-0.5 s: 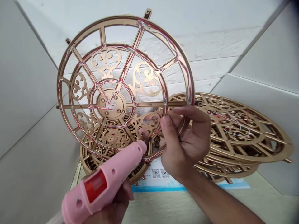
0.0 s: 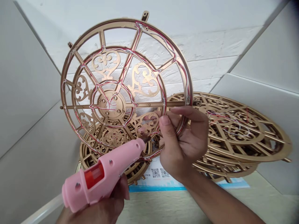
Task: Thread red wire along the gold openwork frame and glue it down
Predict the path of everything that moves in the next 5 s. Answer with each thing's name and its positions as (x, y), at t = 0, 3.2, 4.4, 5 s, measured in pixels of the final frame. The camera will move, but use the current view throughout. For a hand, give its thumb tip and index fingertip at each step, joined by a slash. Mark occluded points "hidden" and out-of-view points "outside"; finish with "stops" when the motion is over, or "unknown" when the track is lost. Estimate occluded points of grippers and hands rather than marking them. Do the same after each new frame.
gold openwork frame with red wire: (114, 101) (119, 98) (130, 86) (138, 78)
right hand: (161, 119)/(169, 113) (166, 111)/(173, 108) (181, 104)/(192, 99) (193, 96)/(209, 92)

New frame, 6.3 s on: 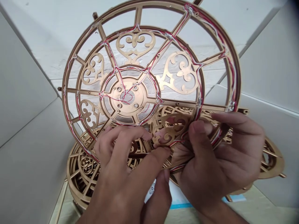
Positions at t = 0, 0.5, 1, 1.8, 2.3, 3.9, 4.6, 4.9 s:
gold openwork frame with red wire: (131, 96) (131, 96) (131, 96) (131, 96) (131, 96) (139, 88) (143, 87) (150, 84)
left hand: (152, 162)/(169, 153) (150, 164)/(170, 154) (151, 164)/(169, 151) (149, 165)/(167, 152) (148, 165)/(163, 155) (126, 157)/(136, 168) unknown
right hand: (193, 120)/(211, 120) (194, 120)/(211, 118) (193, 122)/(210, 119) (190, 123)/(207, 118) (192, 123)/(208, 116) (195, 118)/(226, 110) (194, 118)/(227, 112) (203, 118)/(244, 111)

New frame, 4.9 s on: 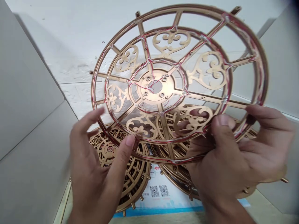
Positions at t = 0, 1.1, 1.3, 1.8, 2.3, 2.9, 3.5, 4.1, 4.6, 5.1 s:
gold openwork frame with red wire: (159, 86) (92, 54) (110, 58) (106, 62) (122, 73) (116, 75) (122, 63) (115, 65) (117, 71) (115, 73)
left hand: (120, 136)/(99, 109) (117, 120)/(118, 116) (132, 126)/(134, 122) (115, 121)/(118, 121) (108, 126)/(107, 127) (92, 121)/(97, 114) (106, 132)/(95, 117) (94, 127)/(90, 117) (92, 127)/(92, 118) (79, 125)/(88, 118)

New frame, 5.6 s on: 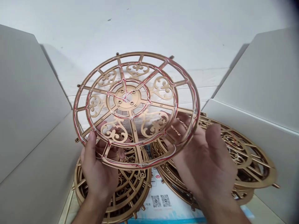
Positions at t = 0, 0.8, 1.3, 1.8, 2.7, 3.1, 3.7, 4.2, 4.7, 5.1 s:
gold openwork frame with red wire: (128, 100) (158, 102) (151, 104) (154, 103) (122, 112) (129, 122) (134, 124) (135, 123) (145, 112) (144, 111)
left hand: (91, 131)/(103, 125) (128, 141)/(128, 145) (142, 146)/(140, 155) (99, 130)/(103, 143) (74, 120)/(82, 118) (78, 119)/(86, 120) (96, 124)/(89, 117) (107, 130)/(100, 121) (105, 121)/(104, 116) (102, 122)/(100, 116)
right hand: (214, 118)/(183, 122) (199, 122)/(197, 111) (186, 126)/(180, 111) (192, 125)/(190, 106) (181, 122)/(197, 108) (183, 115)/(182, 108) (184, 116)/(187, 109) (191, 117)/(192, 109) (197, 114)/(196, 112) (198, 114)/(197, 109)

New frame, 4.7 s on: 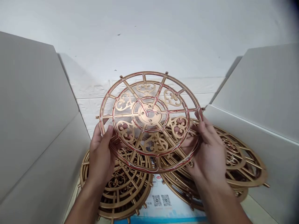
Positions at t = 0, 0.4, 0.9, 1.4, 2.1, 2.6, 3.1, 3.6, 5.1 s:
gold openwork frame with red wire: (150, 115) (149, 115) (145, 121) (142, 139) (137, 167) (141, 178) (144, 177) (145, 185) (143, 189)
left hand: (115, 123)/(112, 118) (112, 123)/(109, 118) (101, 122)/(103, 120) (81, 120)/(81, 117) (104, 130)/(99, 147) (121, 133)/(109, 150) (123, 134)/(116, 149) (122, 136)/(116, 147) (116, 134)/(114, 140)

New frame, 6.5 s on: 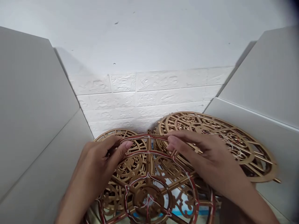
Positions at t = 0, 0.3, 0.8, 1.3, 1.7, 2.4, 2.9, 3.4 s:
gold openwork frame with red wire: (149, 199) (144, 186) (136, 185) (145, 193) (145, 177) (145, 178) (142, 194) (141, 181)
left hand: (129, 143)/(126, 148) (117, 134)/(112, 130) (114, 132)/(110, 146) (130, 140)/(126, 150) (117, 130)/(108, 151) (115, 130)/(114, 138) (119, 135)/(116, 151) (110, 126)/(110, 143)
right hand: (166, 137)/(164, 145) (167, 133)/(173, 149) (173, 123)/(167, 122) (160, 136)/(162, 151) (168, 129)/(173, 145) (166, 130)/(175, 148) (167, 130)/(164, 135) (170, 129)/(173, 150)

